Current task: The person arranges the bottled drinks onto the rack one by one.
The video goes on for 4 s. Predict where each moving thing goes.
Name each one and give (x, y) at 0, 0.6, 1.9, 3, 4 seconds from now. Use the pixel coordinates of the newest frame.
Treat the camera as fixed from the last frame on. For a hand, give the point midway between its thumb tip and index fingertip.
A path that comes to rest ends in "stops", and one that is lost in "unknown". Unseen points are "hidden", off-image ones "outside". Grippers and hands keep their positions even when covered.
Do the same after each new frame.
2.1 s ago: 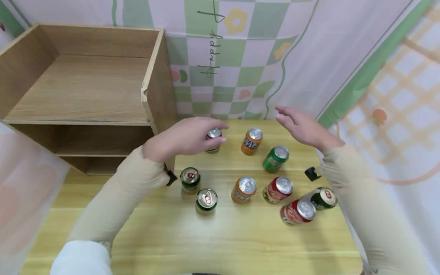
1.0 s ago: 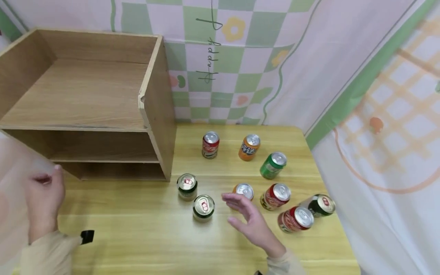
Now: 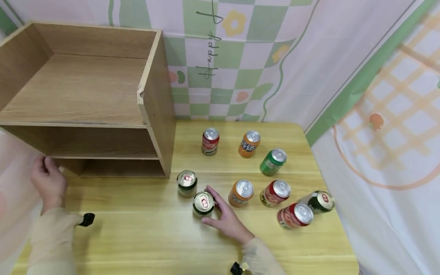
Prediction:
green and gold kvass can: (203, 205) (203, 205) (204, 206) (207, 194) (207, 147)
left hand: (61, 157) (73, 158) stops
right hand: (214, 202) (212, 202) (210, 201) (212, 189) (215, 134)

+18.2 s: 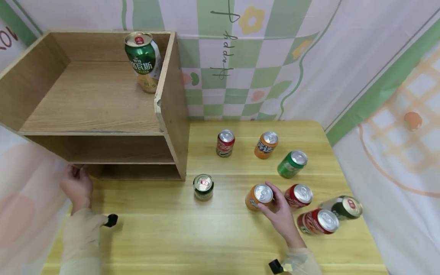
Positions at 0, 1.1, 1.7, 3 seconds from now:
orange Fanta can: (259, 197) (259, 197) (259, 197) (270, 163)
right hand: (272, 193) (268, 191) (268, 191) (281, 155)

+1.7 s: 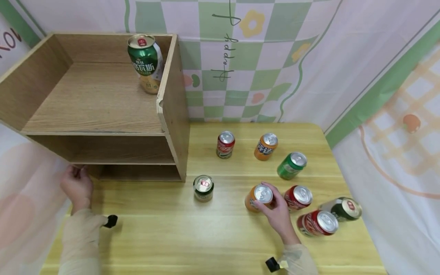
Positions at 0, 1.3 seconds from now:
orange Fanta can: (258, 198) (270, 164)
right hand: (268, 192) (281, 156)

